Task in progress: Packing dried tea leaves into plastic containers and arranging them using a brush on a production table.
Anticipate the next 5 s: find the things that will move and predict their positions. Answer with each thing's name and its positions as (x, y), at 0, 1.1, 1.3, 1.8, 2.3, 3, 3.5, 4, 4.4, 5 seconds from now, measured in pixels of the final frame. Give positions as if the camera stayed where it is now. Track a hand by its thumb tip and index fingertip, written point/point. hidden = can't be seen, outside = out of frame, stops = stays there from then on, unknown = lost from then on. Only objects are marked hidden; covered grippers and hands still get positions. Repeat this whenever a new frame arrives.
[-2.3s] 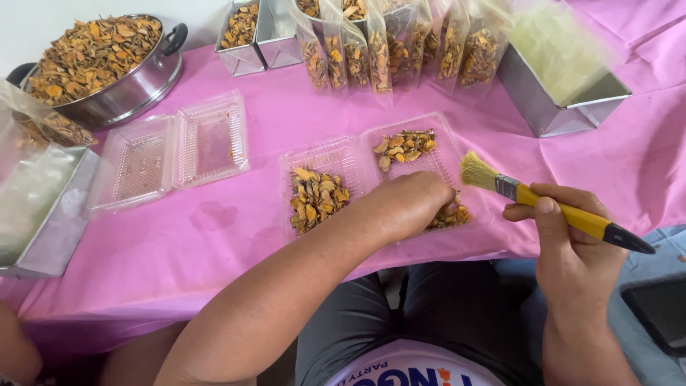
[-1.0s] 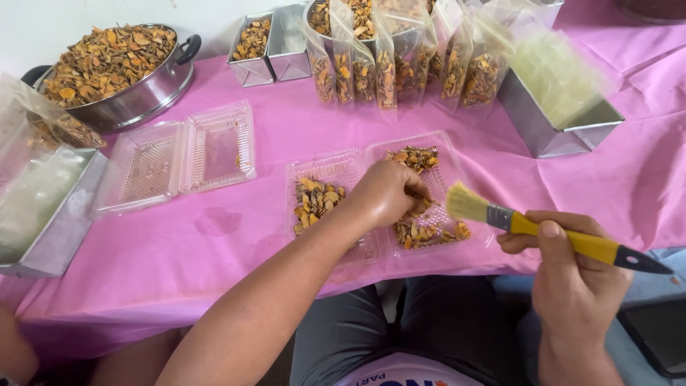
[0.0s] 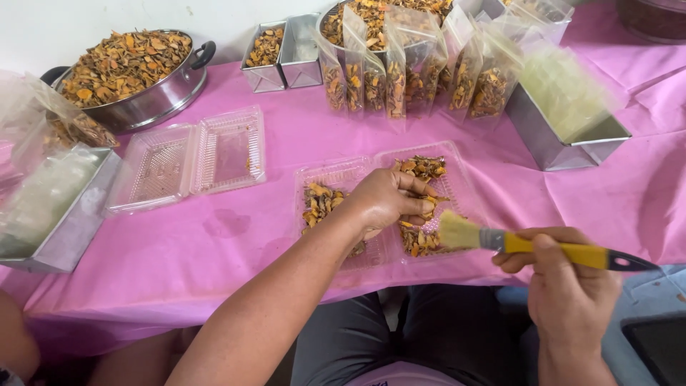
yellow-handled paintbrush: (539, 247) (545, 244) (513, 238) (535, 238) (575, 232) (552, 227) (467, 240) (477, 240) (544, 253) (550, 248)
pinch of dried tea pieces: (432, 200) (428, 197) (424, 200) (424, 204) (412, 153) hidden hidden hidden hidden hidden
left hand: (432, 208)/(436, 198) (428, 203)/(429, 192) (427, 208)/(433, 196) (416, 212)/(434, 200) (403, 151)/(419, 152) (407, 182)/(411, 196) (416, 242)/(423, 254) (438, 231)/(443, 244) (428, 221)/(446, 220) (439, 218)/(441, 209)
right hand: (542, 237)/(526, 235) (553, 238)/(533, 228) (516, 229)/(500, 225) (543, 234)/(526, 226) (579, 221)/(568, 220) (547, 217)/(537, 212) (456, 245)/(455, 230) (469, 242)/(467, 227) (548, 253)/(540, 238) (547, 236)/(534, 233)

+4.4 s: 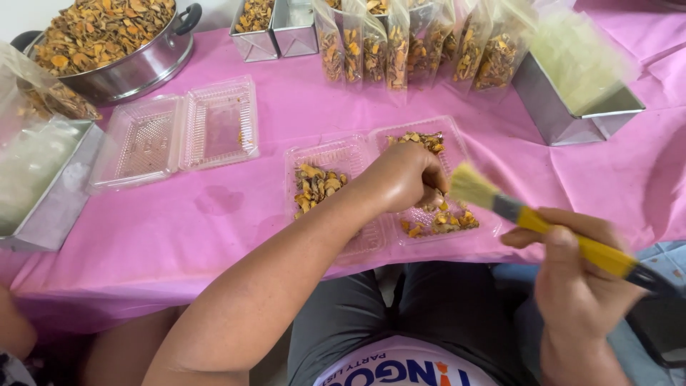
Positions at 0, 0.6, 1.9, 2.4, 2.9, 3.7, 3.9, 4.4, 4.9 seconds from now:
yellow-handled paintbrush: (552, 228) (557, 224) (545, 215) (560, 203) (540, 207) (533, 227) (575, 200) (542, 218) (585, 214)
small bunch of dried tea pieces: (435, 202) (436, 197) (430, 192) (433, 189) (434, 188) (439, 169) (445, 170) (435, 159) (428, 135)
left hand: (429, 197)/(448, 196) (441, 194)/(443, 185) (442, 188)/(447, 176) (439, 186)/(441, 177) (438, 186)/(444, 154) (432, 166)/(430, 144) (437, 167)/(438, 149) (428, 157)/(429, 139) (433, 130)/(432, 129)
right hand: (557, 228)/(547, 213) (555, 212)/(541, 209) (539, 204)/(525, 202) (568, 196)/(555, 189) (534, 195)/(522, 196) (529, 218)/(516, 214) (584, 198)/(565, 197) (546, 208)/(531, 207) (591, 204)/(579, 201)

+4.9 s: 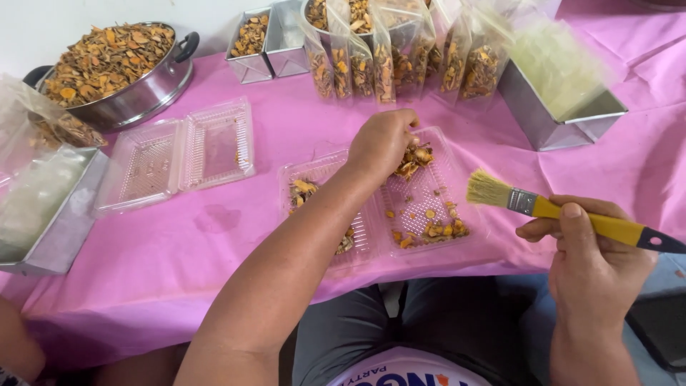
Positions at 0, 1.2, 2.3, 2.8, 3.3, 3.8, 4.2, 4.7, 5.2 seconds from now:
yellow-handled paintbrush: (568, 214) (472, 218) (465, 218) (460, 220) (460, 219) (458, 219) (456, 219) (500, 252) (537, 222)
pinch of dried tea pieces: hidden hidden hidden hidden hidden hidden hidden (401, 204) (413, 194)
left hand: (420, 138)/(418, 138) (406, 209)/(416, 223) (411, 234)/(426, 245) (377, 227)/(383, 247) (377, 230)/(381, 252) (383, 239)/(392, 240) (380, 237)/(389, 237) (402, 205)/(424, 178) (412, 194)/(419, 165)
right hand: (572, 205)/(561, 202) (460, 239)/(459, 210) (449, 236)/(454, 212) (449, 238)/(449, 211) (448, 239)/(447, 212) (444, 239)/(447, 213) (444, 242)/(444, 212) (503, 259)/(489, 232) (538, 213)/(529, 211)

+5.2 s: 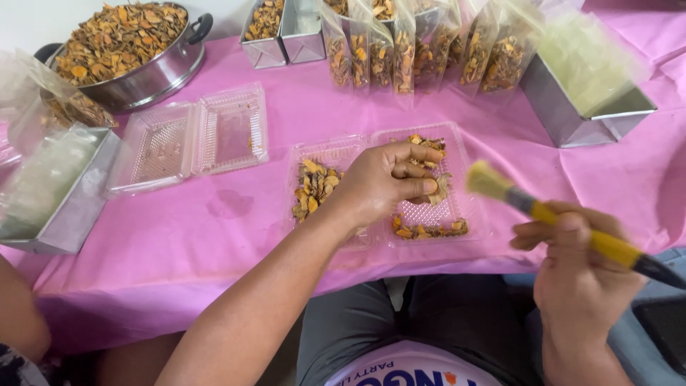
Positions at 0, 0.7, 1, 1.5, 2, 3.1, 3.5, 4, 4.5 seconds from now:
yellow-handled paintbrush: (566, 223) (595, 229) (537, 213) (488, 218) (480, 217) (475, 220) stops
pinch of dried tea pieces: (435, 190) (437, 148) hidden hidden hidden hidden hidden hidden hidden
left hand: (435, 190)/(442, 160) (425, 143)/(428, 150) (424, 198)/(430, 196) (446, 229)/(445, 230) (391, 221)/(404, 234) (385, 222)/(431, 235) (396, 224)/(422, 242) (408, 234)/(426, 248) (405, 237)/(401, 241)
right hand: (569, 214)/(557, 212) (596, 219)/(576, 210) (531, 227)/(527, 198) (462, 255)/(483, 214) (455, 253)/(474, 214) (451, 253)/(466, 217) stops

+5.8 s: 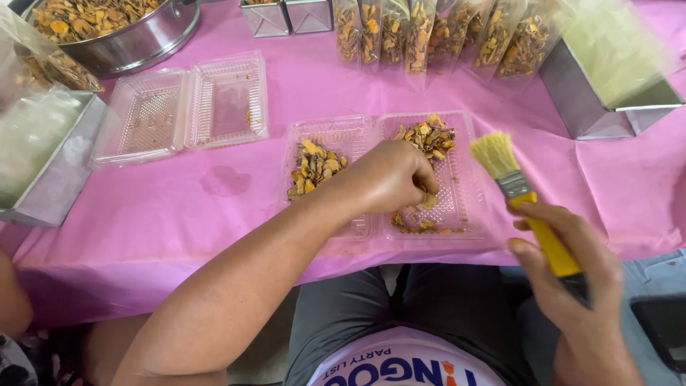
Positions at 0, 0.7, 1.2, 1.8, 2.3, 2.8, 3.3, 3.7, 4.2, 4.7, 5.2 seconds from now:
yellow-handled paintbrush: (533, 217) (525, 232) (513, 232) (536, 213) (571, 223) (564, 223) (513, 217) (491, 211) (490, 210) (486, 210) (479, 211)
clear clamshell container with dried tea pieces: (378, 178) (378, 178) (378, 178) (378, 178) (378, 178) (378, 178) (378, 178) (378, 178) (378, 178) (378, 178) (367, 192)
pinch of dried tea pieces: (427, 200) (427, 189) (427, 176) (429, 181) (414, 120) hidden hidden hidden hidden hidden hidden
left hand: (429, 204)/(439, 201) (429, 188)/(436, 175) (424, 176)/(427, 163) (424, 187)/(430, 172) (418, 120)/(420, 126) (386, 128)/(423, 105) (409, 211)/(412, 218) (398, 220)/(408, 234) (408, 239)/(406, 247) (373, 227)/(384, 249) (403, 259)/(415, 261)
right hand: (514, 239)/(521, 212) (549, 228)/(514, 216) (526, 219)/(496, 220) (568, 198)/(523, 201) (587, 211)/(553, 207) (573, 215)/(549, 209) (497, 238)/(490, 210) (458, 251)/(473, 215) (460, 248)/(474, 214) (457, 245)/(469, 215) (462, 244)/(464, 216)

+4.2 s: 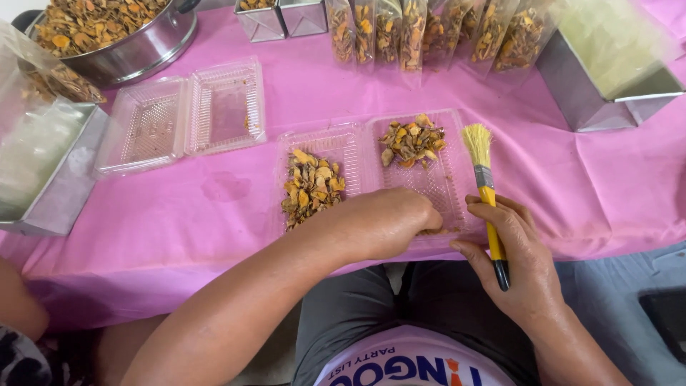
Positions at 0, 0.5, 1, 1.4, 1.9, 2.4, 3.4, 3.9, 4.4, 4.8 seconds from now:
yellow-handled paintbrush: (488, 204) (483, 204) (476, 205) (477, 204) (477, 204) (475, 204) (475, 201) stops
left hand: (405, 236)/(403, 244) (370, 224)/(382, 247) (401, 256)/(413, 257) (395, 229)/(400, 240) (391, 231)/(396, 236) (410, 229)/(430, 244) (395, 227)/(410, 239) (385, 222)/(406, 237) (389, 227)/(394, 208) (383, 221)/(390, 233)
right hand: (459, 243)/(471, 209) (455, 241)/(466, 210) (460, 239)/(461, 211) (450, 240)/(461, 211) (450, 240)/(460, 210) (449, 240)/(459, 209) (451, 236)/(459, 207) (447, 234)/(458, 206) stops

